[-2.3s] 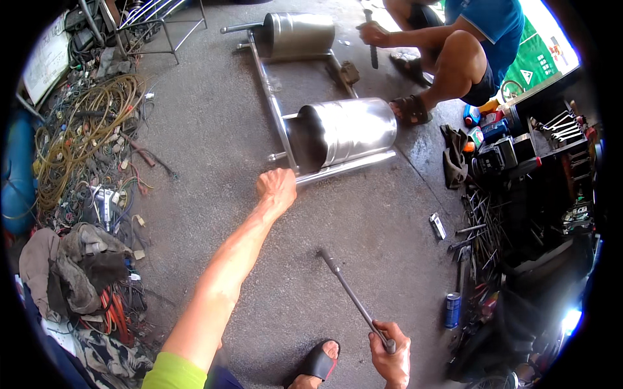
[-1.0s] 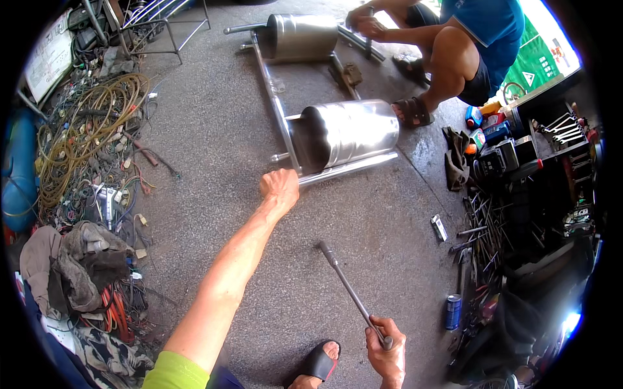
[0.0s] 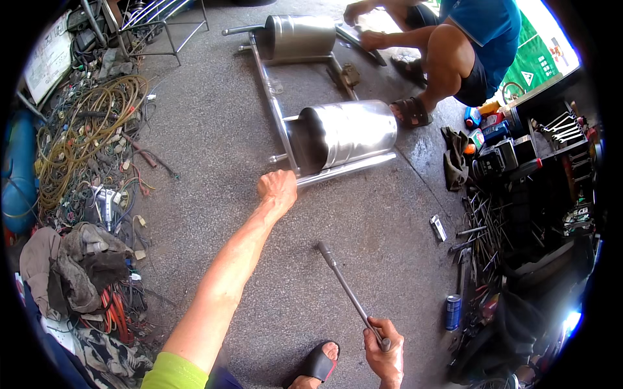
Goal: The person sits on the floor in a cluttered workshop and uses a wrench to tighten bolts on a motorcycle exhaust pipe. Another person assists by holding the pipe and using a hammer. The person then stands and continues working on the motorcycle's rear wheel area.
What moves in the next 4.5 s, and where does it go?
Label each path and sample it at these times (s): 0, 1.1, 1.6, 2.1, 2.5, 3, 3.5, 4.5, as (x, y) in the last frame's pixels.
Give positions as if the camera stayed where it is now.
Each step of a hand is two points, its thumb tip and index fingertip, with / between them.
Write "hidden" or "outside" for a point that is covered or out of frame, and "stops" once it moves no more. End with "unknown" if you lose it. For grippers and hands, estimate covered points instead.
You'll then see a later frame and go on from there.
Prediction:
metal T-handle socket wrench: (350, 294) (349, 313) (343, 313) (346, 312) (347, 309) (344, 310) (361, 318) (351, 315)
left hand: (284, 189)/(284, 187) (303, 262)/(310, 235) unknown
right hand: (366, 332)/(371, 323) (361, 344)/(371, 335) (352, 338)/(365, 332) (363, 341)/(373, 335) (363, 335)/(374, 332) (362, 340)/(370, 336) (359, 338)/(370, 342) (350, 341)/(364, 340)

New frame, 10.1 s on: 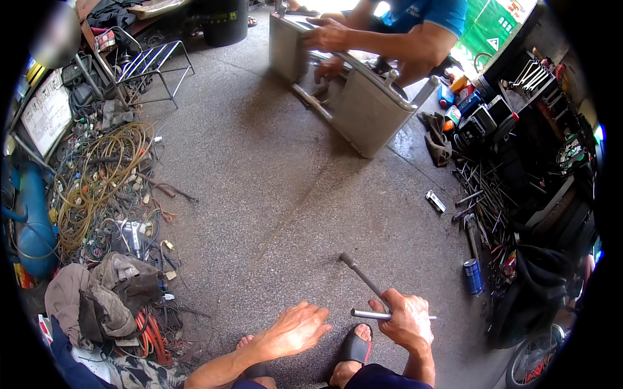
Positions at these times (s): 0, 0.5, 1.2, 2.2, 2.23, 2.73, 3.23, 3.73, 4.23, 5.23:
metal T-handle socket wrench: (368, 282) (368, 282) (370, 280) (371, 279) (371, 278) (371, 280) (369, 281) (370, 279) (370, 278) (375, 266)
right hand: (371, 309)/(388, 303) (372, 308)/(388, 303) (383, 303)/(389, 298) (383, 298)/(391, 298) (382, 299)/(390, 299) (380, 300)/(390, 299) (378, 302)/(388, 301) (387, 303)/(391, 300) (388, 301)/(392, 299) (402, 290)/(401, 285)

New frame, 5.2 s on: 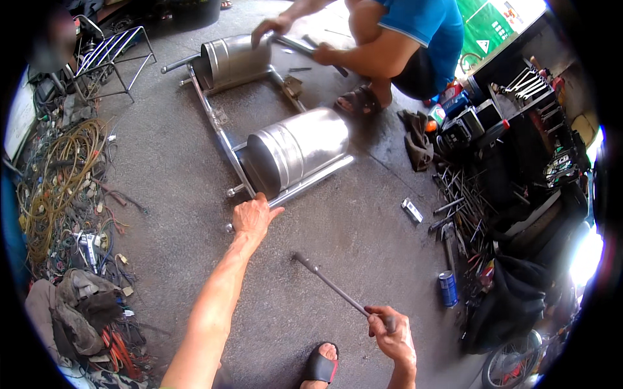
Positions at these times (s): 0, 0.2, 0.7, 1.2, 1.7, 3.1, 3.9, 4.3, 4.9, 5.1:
metal T-handle socket wrench: (340, 290) (337, 284) (398, 335) (343, 319) (371, 329) (491, 366) (465, 63) outside (406, 161) (326, 187)
left hand: (282, 211)/(258, 205) (279, 212)/(256, 205) (233, 221)/(230, 203) (232, 219)/(224, 199) (226, 228)/(223, 214) unknown
right hand: (370, 318)/(368, 311) (369, 312)/(365, 307) (421, 343)/(419, 340) (369, 333)/(365, 333) (399, 339)/(394, 336) (493, 366)/(494, 366) (454, 44)/(479, 96) outside (398, 128)/(409, 230) (304, 140)/(291, 271)

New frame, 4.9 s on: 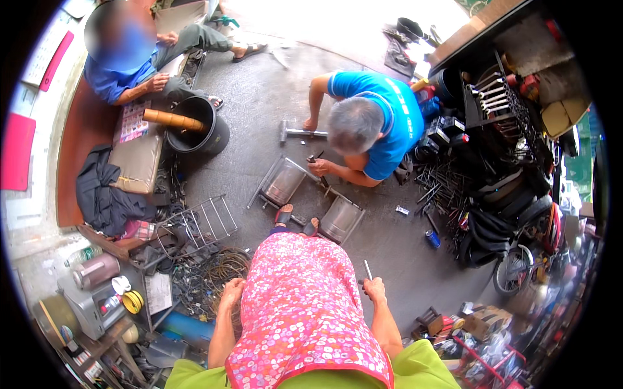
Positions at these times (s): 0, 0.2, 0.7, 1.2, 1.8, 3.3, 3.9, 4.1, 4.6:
metal T-handle socket wrench: (367, 281) (360, 286) (355, 278) (354, 278) (349, 289) (349, 284) (352, 291) (349, 294) (350, 287)
left hand: (243, 281)/(244, 281) (234, 270)/(234, 271) (235, 253)/(235, 253) (232, 256)/(231, 256) (235, 253)/(234, 254) (246, 238)/(243, 239) (256, 231)/(254, 232) (249, 239)/(245, 239) (249, 241)/(245, 242)
right hand: (365, 280)/(367, 288) (357, 284)/(359, 293) (348, 276)/(354, 285) (351, 275)/(348, 285) (346, 288)/(344, 297) (343, 282)/(343, 292) (347, 289)/(345, 300) (344, 292)/(345, 302) (347, 284)/(345, 294)

